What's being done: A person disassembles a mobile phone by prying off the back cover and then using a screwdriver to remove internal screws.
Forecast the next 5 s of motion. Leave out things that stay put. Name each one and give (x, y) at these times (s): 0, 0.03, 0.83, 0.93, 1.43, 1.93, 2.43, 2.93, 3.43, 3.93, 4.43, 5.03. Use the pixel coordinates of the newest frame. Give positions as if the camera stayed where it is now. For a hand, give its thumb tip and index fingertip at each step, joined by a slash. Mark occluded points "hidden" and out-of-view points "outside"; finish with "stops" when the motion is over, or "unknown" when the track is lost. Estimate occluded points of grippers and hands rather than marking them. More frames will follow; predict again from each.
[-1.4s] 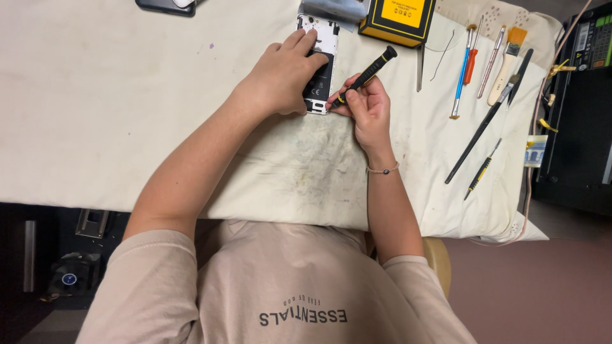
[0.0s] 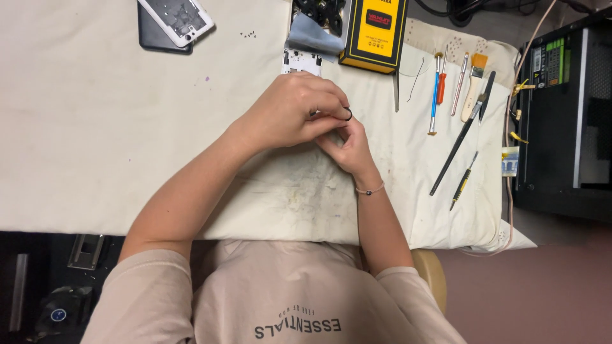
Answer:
black and yellow precision screwdriver: (334, 114) (334, 114) (340, 101) (341, 100) (343, 103) (345, 102) (370, 86) stops
left hand: (343, 121)/(340, 122) (343, 120)/(341, 122) (315, 91)/(346, 57) (307, 85)/(338, 57) (298, 96)/(316, 79) (296, 118)/(309, 98) (312, 132)/(311, 133) (316, 128)/(315, 121) (334, 123)/(324, 130) (325, 126)/(318, 126) (329, 131)/(318, 128) (330, 130)/(330, 126)
right hand: (312, 135)/(316, 122) (309, 138)/(316, 120) (329, 118)/(327, 108) (330, 116)/(328, 107) (328, 117)/(331, 109) (328, 116)/(332, 109) (359, 103)/(367, 96) stops

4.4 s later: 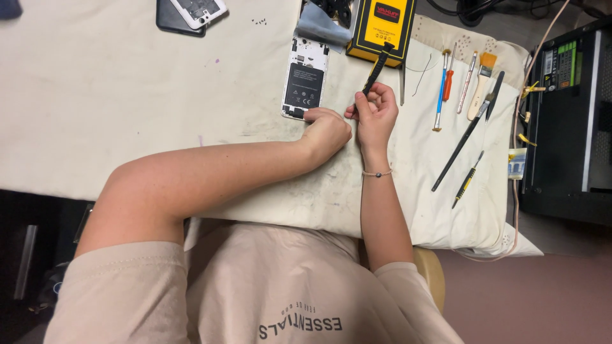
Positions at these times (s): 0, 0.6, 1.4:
black and yellow precision screwdriver: (373, 76) (373, 77) (360, 99)
left hand: (331, 121)/(320, 117) (333, 122)/(333, 118) (240, 4)/(248, 15)
right hand: (360, 93)/(368, 87) (360, 94)/(369, 88) (360, 116)/(365, 117)

